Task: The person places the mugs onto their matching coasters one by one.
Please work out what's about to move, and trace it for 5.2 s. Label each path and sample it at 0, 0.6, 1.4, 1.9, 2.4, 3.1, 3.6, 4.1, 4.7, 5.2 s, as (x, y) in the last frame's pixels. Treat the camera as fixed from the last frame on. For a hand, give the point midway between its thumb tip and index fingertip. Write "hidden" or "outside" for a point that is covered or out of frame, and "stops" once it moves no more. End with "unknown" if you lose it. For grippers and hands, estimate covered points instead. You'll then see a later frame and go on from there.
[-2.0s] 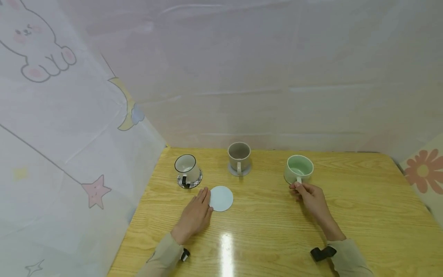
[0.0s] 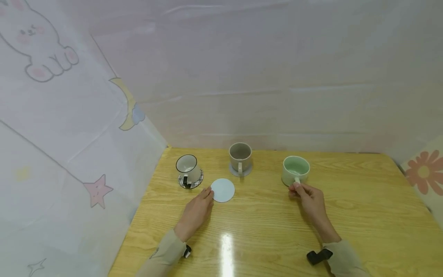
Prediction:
light green mug: (296, 170) (288, 170) (281, 171) (273, 172) (267, 173) (258, 173) (253, 173) (249, 172) (246, 171) (243, 172)
right hand: (298, 186) (292, 189) (286, 192) (280, 196) (273, 200) (264, 199) (259, 198) (254, 199) (246, 198) (243, 198)

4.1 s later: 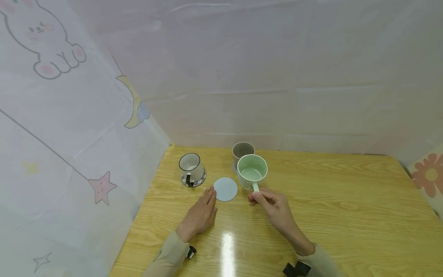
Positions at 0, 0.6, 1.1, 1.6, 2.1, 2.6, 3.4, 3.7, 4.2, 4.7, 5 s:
light green mug: (252, 172) (249, 170) (246, 171) (242, 172) (239, 175) (236, 176) (234, 178) (233, 178) stops
right hand: (256, 198) (249, 197) (246, 197) (242, 199) (238, 202) (235, 203) (234, 203) (234, 202) (231, 202) stops

